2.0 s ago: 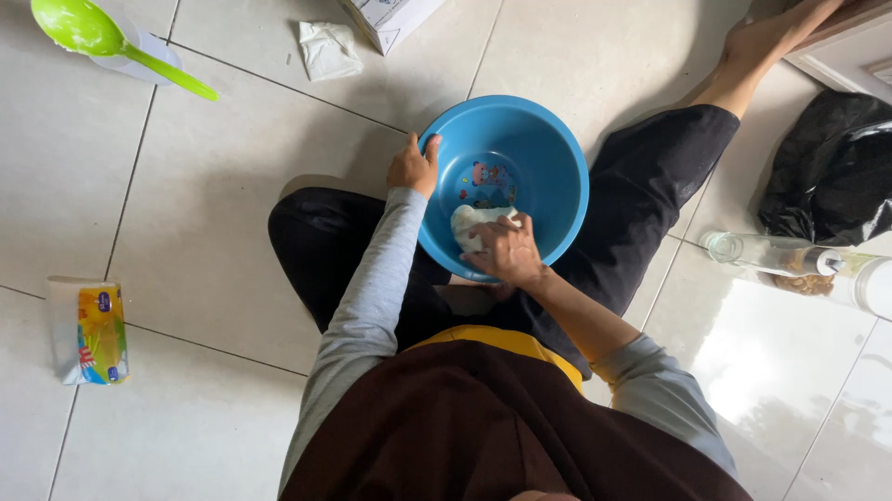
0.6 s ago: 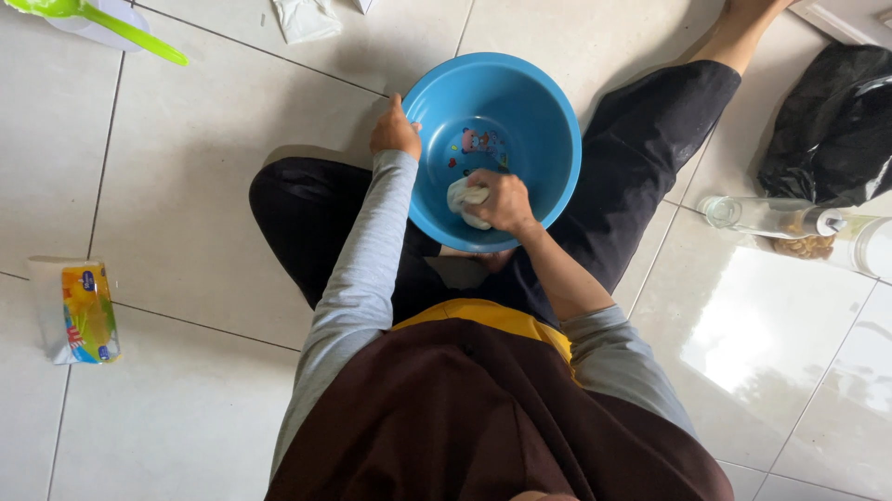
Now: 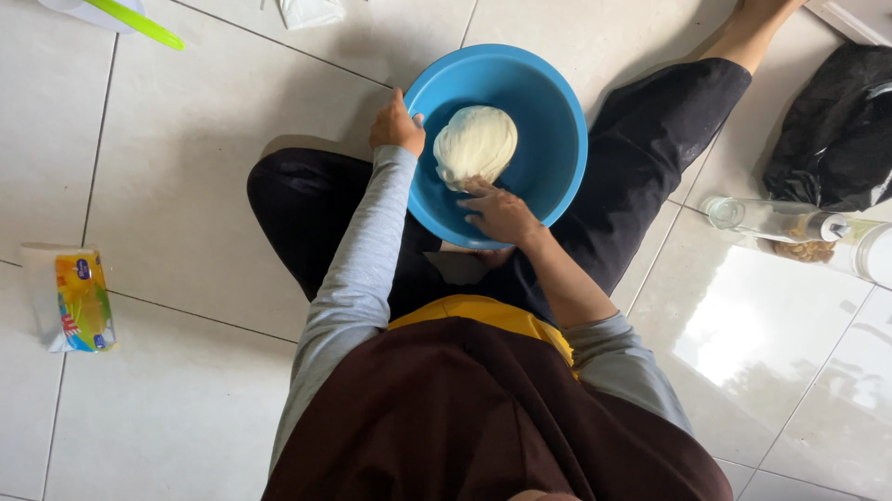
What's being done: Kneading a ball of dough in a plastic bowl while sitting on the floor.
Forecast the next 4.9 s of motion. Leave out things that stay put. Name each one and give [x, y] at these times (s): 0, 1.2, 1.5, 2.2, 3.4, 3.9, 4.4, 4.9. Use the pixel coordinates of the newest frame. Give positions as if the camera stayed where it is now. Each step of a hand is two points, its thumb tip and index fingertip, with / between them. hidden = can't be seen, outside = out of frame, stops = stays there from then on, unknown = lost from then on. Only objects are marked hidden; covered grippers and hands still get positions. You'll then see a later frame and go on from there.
ball of white dough: [475, 146] [470, 166] [463, 147] [494, 143] [474, 136] [477, 160] [514, 157] [483, 138]
right hand: [474, 218]/[460, 202] [473, 147]/[502, 119] [440, 113]/[446, 110] [508, 114]/[517, 85] [456, 110]/[459, 90] [476, 197]/[471, 162] [552, 160]/[560, 148] [460, 199]/[443, 179]

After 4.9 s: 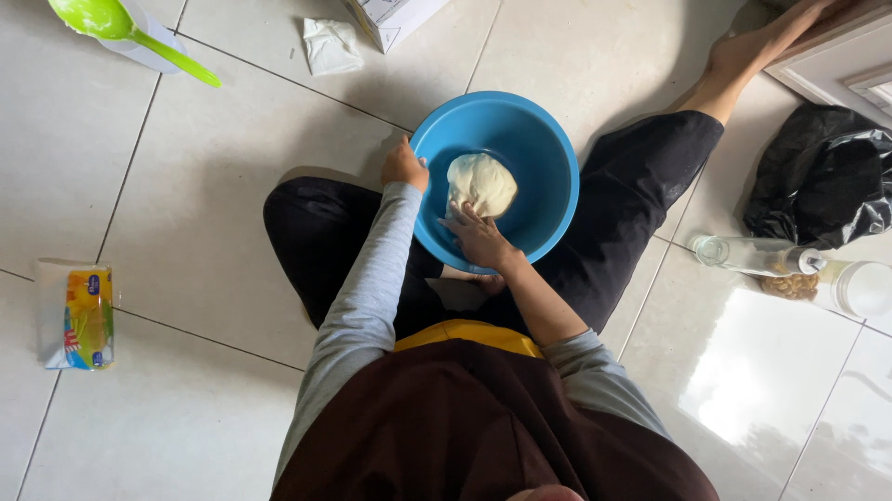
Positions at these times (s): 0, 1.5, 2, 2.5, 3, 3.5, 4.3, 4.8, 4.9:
ball of white dough: [481, 185] [485, 209] [478, 192] [478, 191] [479, 193] [483, 216] [476, 194] [476, 178] [475, 181]
right hand: [458, 239]/[442, 220] [444, 200]/[459, 198] [442, 146]/[453, 158] [443, 147]/[465, 159] [436, 153]/[466, 155] [480, 237]/[469, 216] [445, 184]/[463, 169] [465, 130]/[472, 144] [474, 133]/[474, 148]

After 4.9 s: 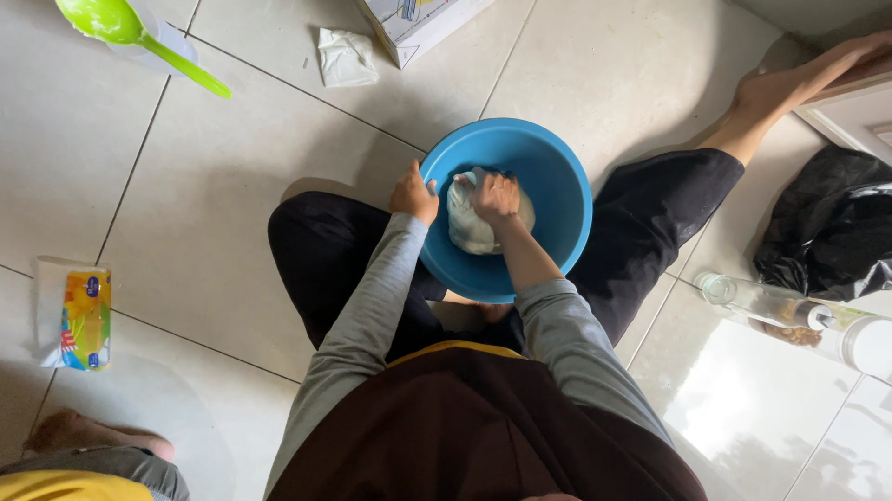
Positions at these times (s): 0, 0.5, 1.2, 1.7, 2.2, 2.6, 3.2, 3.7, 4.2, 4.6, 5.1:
ball of white dough: [485, 214] [483, 236] [475, 250] [483, 227] [484, 219] [484, 228] [513, 243] [527, 202] [483, 213] stops
left hand: [431, 181]/[413, 164] [427, 176]/[410, 158] [447, 157]/[435, 138] [455, 160]/[442, 144] [447, 162]/[434, 145] [438, 167]/[424, 144] [437, 168]/[427, 142] [432, 168]/[421, 142] [434, 171]/[424, 153] [435, 169]/[423, 152] [433, 171]/[415, 153]
right hand: [486, 168]/[486, 182] [477, 236]/[475, 216] [468, 277]/[473, 231] [460, 216]/[472, 197] [457, 185]/[487, 190] [460, 207]/[477, 205] [555, 208]/[536, 227] [600, 192]/[568, 190] [450, 223]/[463, 205] [449, 190]/[476, 192] [458, 192]/[465, 193]

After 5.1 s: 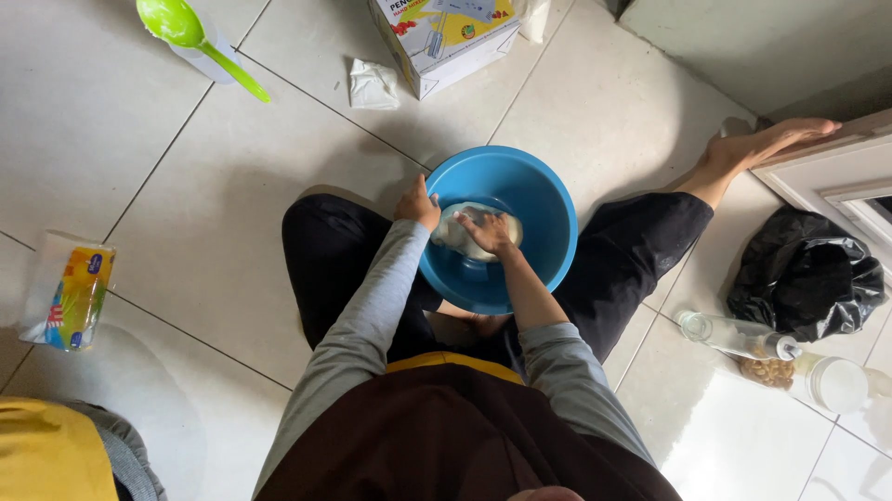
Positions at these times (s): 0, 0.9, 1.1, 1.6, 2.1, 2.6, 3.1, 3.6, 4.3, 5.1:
ball of white dough: [474, 231] [473, 232] [472, 233] [466, 240] [460, 254] [493, 240] [492, 228] [487, 220] [482, 224] [479, 258]
right hand: [456, 213]/[461, 218] [500, 209]/[500, 199] [480, 193]/[482, 187] [443, 251]/[466, 221] [462, 277]/[472, 251] [512, 257]/[522, 239] [472, 263]/[461, 251] [473, 256]/[487, 254] [442, 199]/[458, 187] [464, 272]/[488, 219]

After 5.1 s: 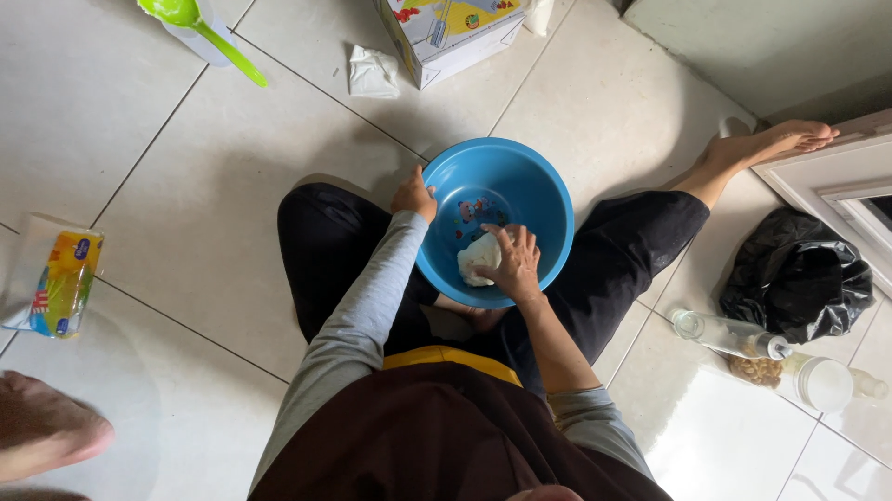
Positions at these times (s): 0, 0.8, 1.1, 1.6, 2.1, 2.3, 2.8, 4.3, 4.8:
ball of white dough: [482, 259] [473, 242] [475, 237] [470, 253] [506, 227] [483, 211] [470, 235] [468, 218] [467, 239]
left hand: [432, 184]/[417, 167] [434, 189]/[419, 173] [432, 188]/[418, 173] [433, 188]/[419, 170] [423, 197]/[409, 171] [428, 192]/[411, 177] [462, 172]/[443, 161] [440, 183]/[434, 165] [439, 185]/[436, 167]
right hand: [465, 272]/[494, 221] [446, 235]/[468, 218] [454, 211]/[486, 205] [452, 246]/[473, 242] [538, 223]/[536, 224] [493, 216]/[491, 215] [457, 247]/[465, 229] [474, 188]/[484, 188] [465, 257]/[475, 236]

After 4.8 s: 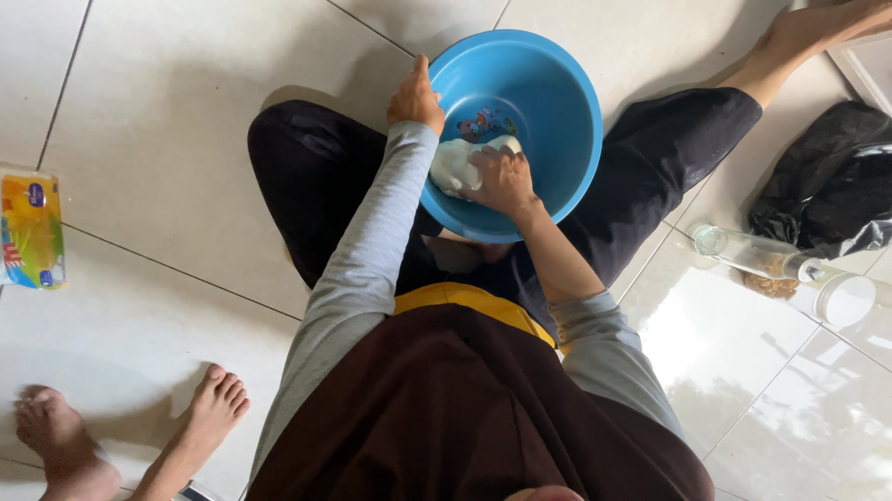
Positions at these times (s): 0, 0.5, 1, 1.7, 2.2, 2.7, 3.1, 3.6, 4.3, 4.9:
ball of white dough: [466, 166] [512, 171] [508, 132] [508, 137] [477, 142] [470, 145] [474, 146] [465, 182] [491, 142] [490, 130]
right hand: [464, 188]/[476, 161] [550, 189]/[559, 173] [471, 163]/[471, 152] [550, 152]/[558, 123] [446, 163]/[446, 140] [469, 178]/[455, 153] [497, 86]/[493, 99] [468, 202]/[470, 170] [498, 139]/[502, 145] [448, 146]/[463, 117]

